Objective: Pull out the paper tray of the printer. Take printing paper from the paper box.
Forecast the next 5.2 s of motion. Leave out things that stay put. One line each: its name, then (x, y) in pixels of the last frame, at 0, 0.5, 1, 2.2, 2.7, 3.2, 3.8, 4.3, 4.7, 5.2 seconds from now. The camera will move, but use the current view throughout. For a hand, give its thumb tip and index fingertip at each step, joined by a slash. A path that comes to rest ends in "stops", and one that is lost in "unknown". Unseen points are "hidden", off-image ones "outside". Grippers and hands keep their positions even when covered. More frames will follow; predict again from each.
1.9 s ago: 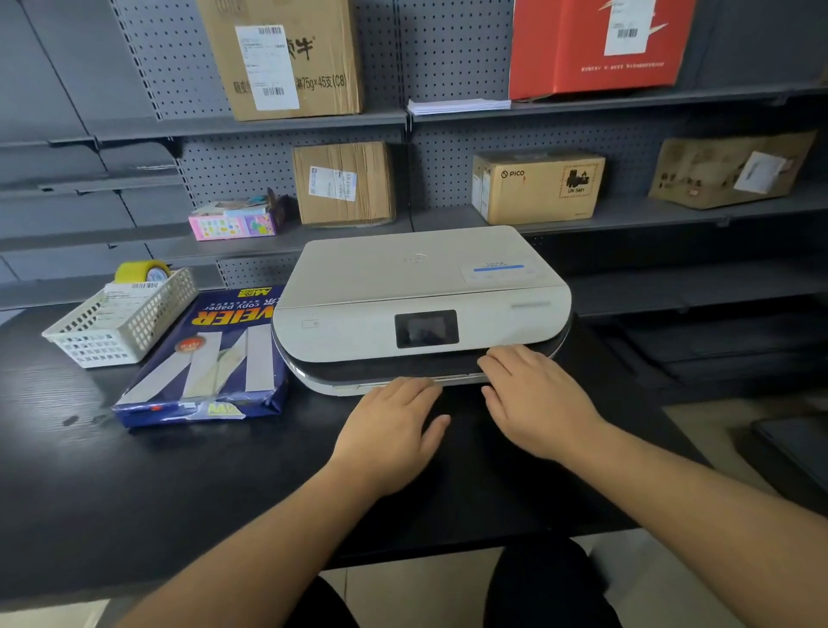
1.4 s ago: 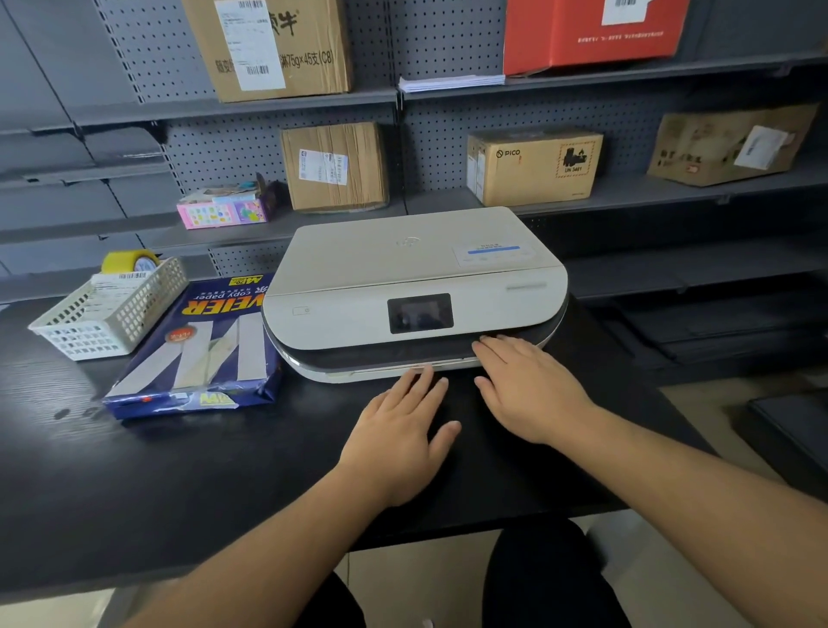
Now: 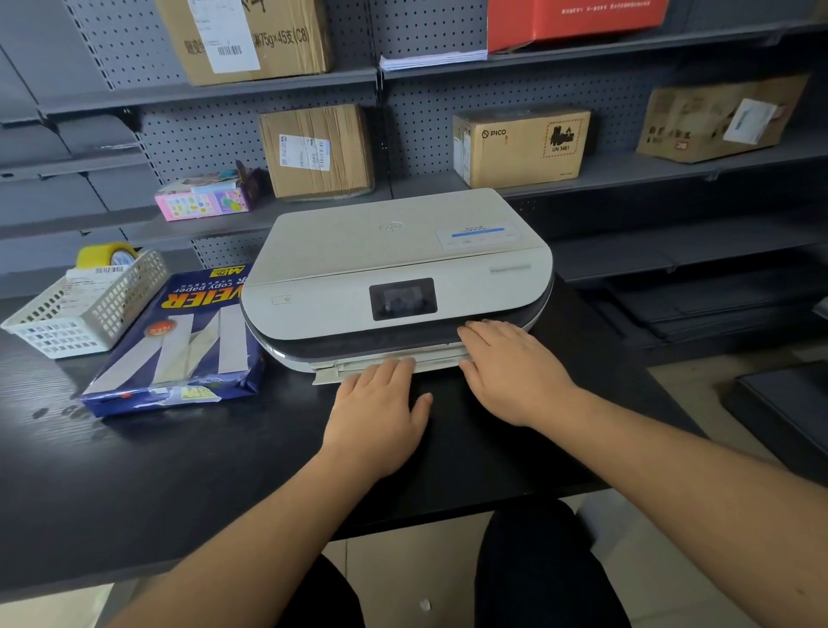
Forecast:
white printer paper tray: (411, 363) (407, 368) (409, 386) (430, 404) (433, 430) (439, 430) (429, 387) stops
strip of clear tape: (184, 352) (184, 352) (184, 352) (184, 352) (184, 352) (184, 352) (184, 352) (184, 352) (184, 352) (199, 335)
left hand: (426, 391)/(413, 361) (423, 396)/(409, 376) (426, 437)/(414, 421) (365, 436)/(343, 403) (367, 483)/(336, 436) (369, 494)/(335, 439) (286, 435)/(261, 393) (187, 389)/(162, 357) (167, 355)/(165, 332) (181, 346)/(188, 345)
right hand: (466, 359)/(467, 336) (465, 355)/(465, 331) (468, 353)/(467, 325) (526, 400)/(532, 415) (542, 451)/(572, 479) (548, 444)/(555, 445) (382, 392)/(388, 352) (240, 384)/(248, 358) (172, 374)/(193, 360) (175, 364)/(193, 359)

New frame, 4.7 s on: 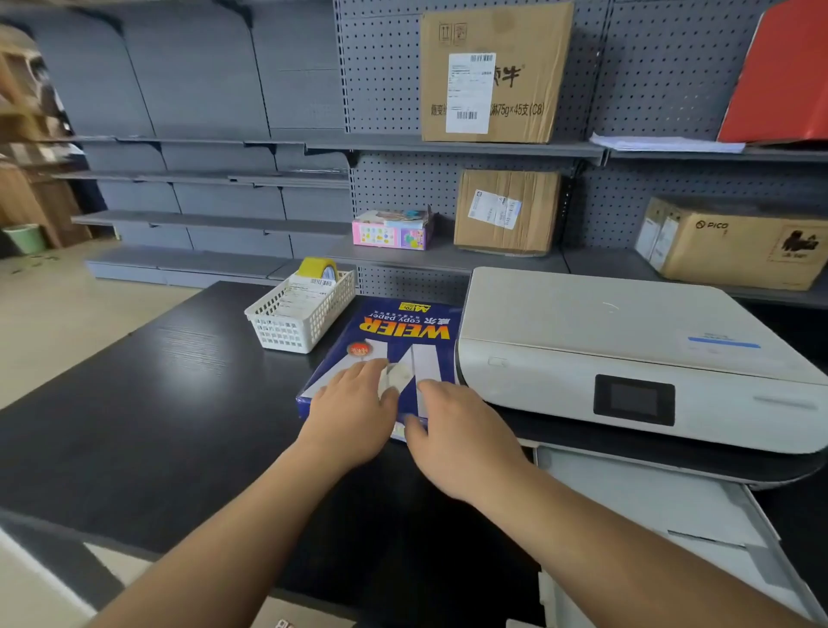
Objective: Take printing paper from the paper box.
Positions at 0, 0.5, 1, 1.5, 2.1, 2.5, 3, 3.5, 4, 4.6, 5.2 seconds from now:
strip of clear tape: (399, 375) (401, 366) (403, 373) (393, 385) (374, 402) (354, 426) (335, 482) (333, 497) stops
left hand: (390, 385)/(385, 359) (385, 373)/(391, 374) (391, 361)/(401, 353) (384, 364)/(398, 368) (362, 411)/(378, 412) (345, 457)/(361, 458) (331, 524)/(347, 521) (346, 472)/(358, 468) (362, 448)/(378, 422) (324, 444)/(343, 408) (284, 471)/(291, 432)
right hand: (405, 410)/(417, 398) (398, 397)/(406, 394) (408, 402)/(414, 403) (423, 411)/(421, 404) (420, 416)/(417, 404) (414, 417)/(416, 405) (394, 425)/(410, 406) (394, 413)/(406, 403) (391, 410)/(397, 400) (434, 465)/(425, 454) (449, 466)/(438, 446)

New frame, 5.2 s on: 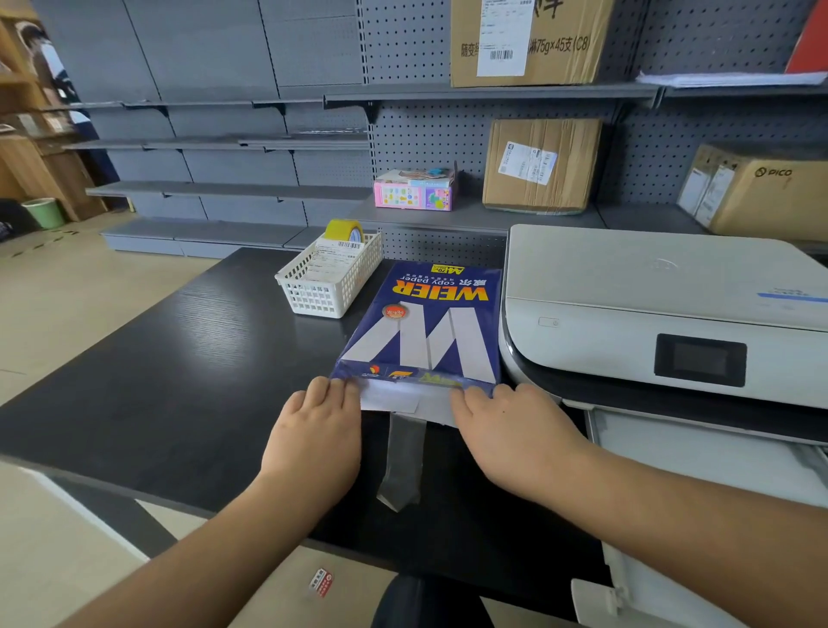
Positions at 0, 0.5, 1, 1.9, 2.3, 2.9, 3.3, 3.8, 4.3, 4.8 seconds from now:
stack of white printing paper: hidden hidden hidden hidden hidden (370, 380) (380, 382) (395, 401) (405, 425) (404, 451)
left hand: (331, 439)/(334, 400) (414, 405)/(425, 372) (407, 416)/(411, 402) (407, 360)/(412, 372) (373, 391)/(396, 385) (388, 400)/(397, 407) (383, 411)/(395, 410) (379, 434)/(395, 426) (373, 471)/(390, 450) (373, 514)/(380, 512)
right hand: (503, 434)/(489, 413) (492, 428)/(466, 377) (458, 393)/(449, 368) (455, 359)/(449, 359) (449, 355)/(443, 354) (449, 367)/(446, 362) (446, 375)/(442, 367) (450, 391)/(445, 375) (511, 410)/(517, 429) (474, 446)/(458, 447)

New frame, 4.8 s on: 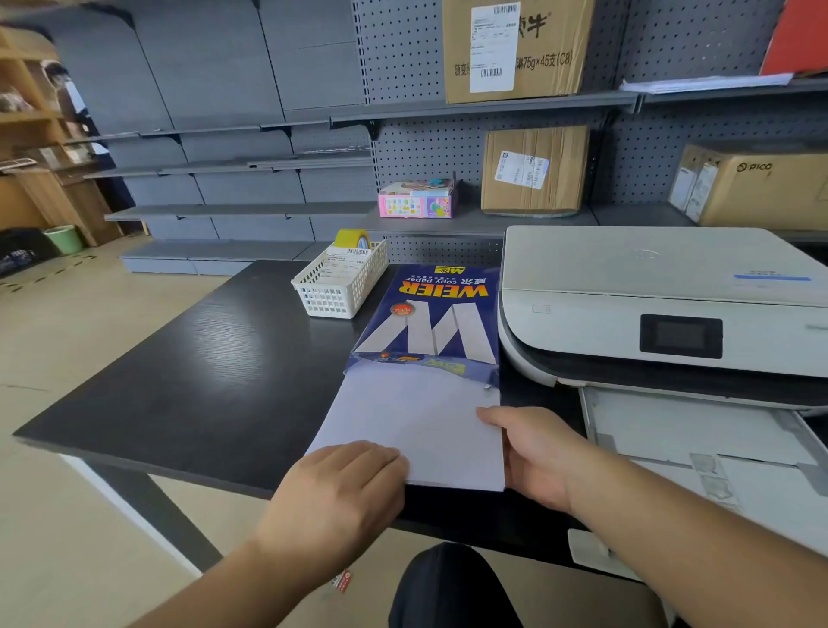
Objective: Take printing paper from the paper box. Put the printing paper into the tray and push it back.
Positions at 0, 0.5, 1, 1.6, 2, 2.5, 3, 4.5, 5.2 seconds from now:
stack of white printing paper: (414, 425) (419, 443) (410, 480) (470, 506) (682, 540) (803, 588) (782, 592) (744, 533) (755, 494)
left hand: (389, 476)/(394, 475) (338, 417)/(341, 410) (323, 459)/(339, 479) (362, 487)/(362, 502) (541, 506)/(563, 526) (668, 542)/(700, 569) (679, 551)/(682, 576) outside (809, 603)/(815, 591)
right hand: (477, 419)/(462, 422) (482, 451)/(460, 447) (497, 499)/(468, 502) (599, 548)/(587, 570) outside/(799, 604) outside outside outside outside

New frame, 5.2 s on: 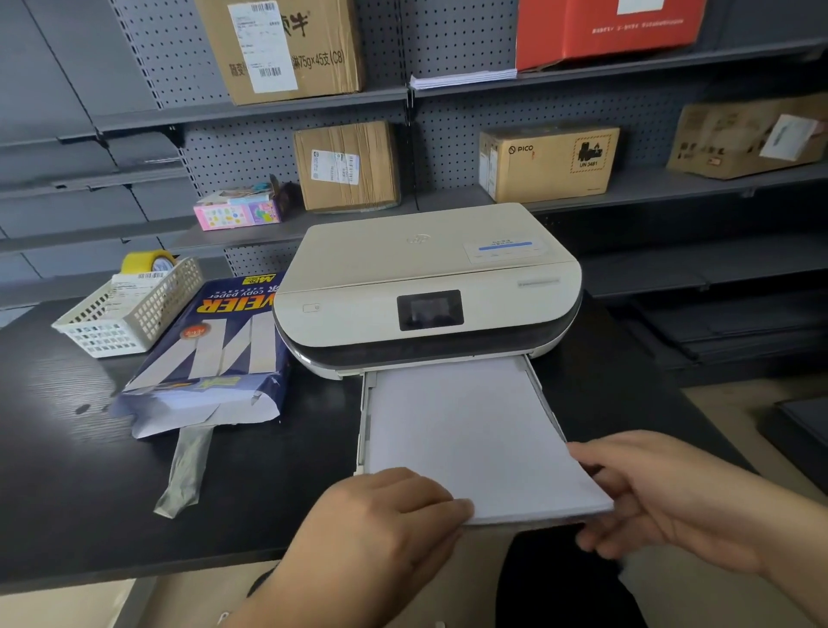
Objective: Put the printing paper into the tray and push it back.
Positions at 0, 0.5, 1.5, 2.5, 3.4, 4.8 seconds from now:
white printer paper tray: (365, 434) (365, 434) (475, 511) (461, 509) (453, 515) (446, 433)
stack of white printing paper: (468, 438) (466, 431) (464, 435) (464, 435) (458, 433) (446, 398)
left hand: (459, 525)/(468, 513) (453, 503)/(461, 491) (371, 427)/(377, 402) (367, 433)/(376, 408) (413, 556)/(413, 498) (399, 445)/(394, 392)
right hand: (567, 452)/(556, 483) (584, 443)/(577, 458) (573, 417)/(558, 387) (547, 426)/(532, 389) (526, 544)/(501, 465) (507, 443)/(497, 392)

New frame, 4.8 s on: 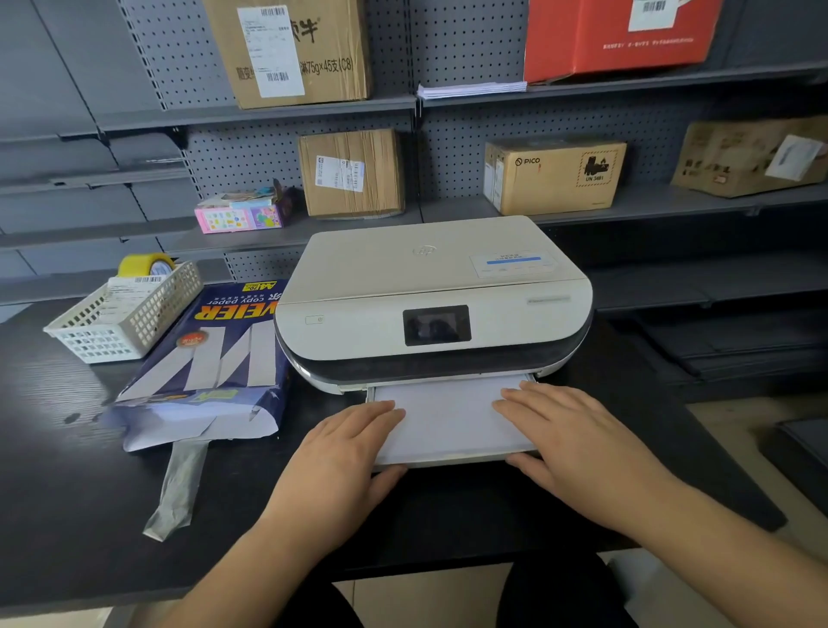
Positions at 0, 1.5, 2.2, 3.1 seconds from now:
white printer paper tray: (453, 458) (443, 394) (441, 383) (440, 381)
stack of white printing paper: (450, 417) (443, 386) hidden hidden
left hand: (402, 467)/(397, 410) (397, 406)/(393, 373) (393, 388)/(392, 376) (394, 386)/(391, 379)
right hand: (514, 467)/(504, 412) (495, 401)/(497, 369) (492, 382)/(497, 371) (493, 382)/(498, 372)

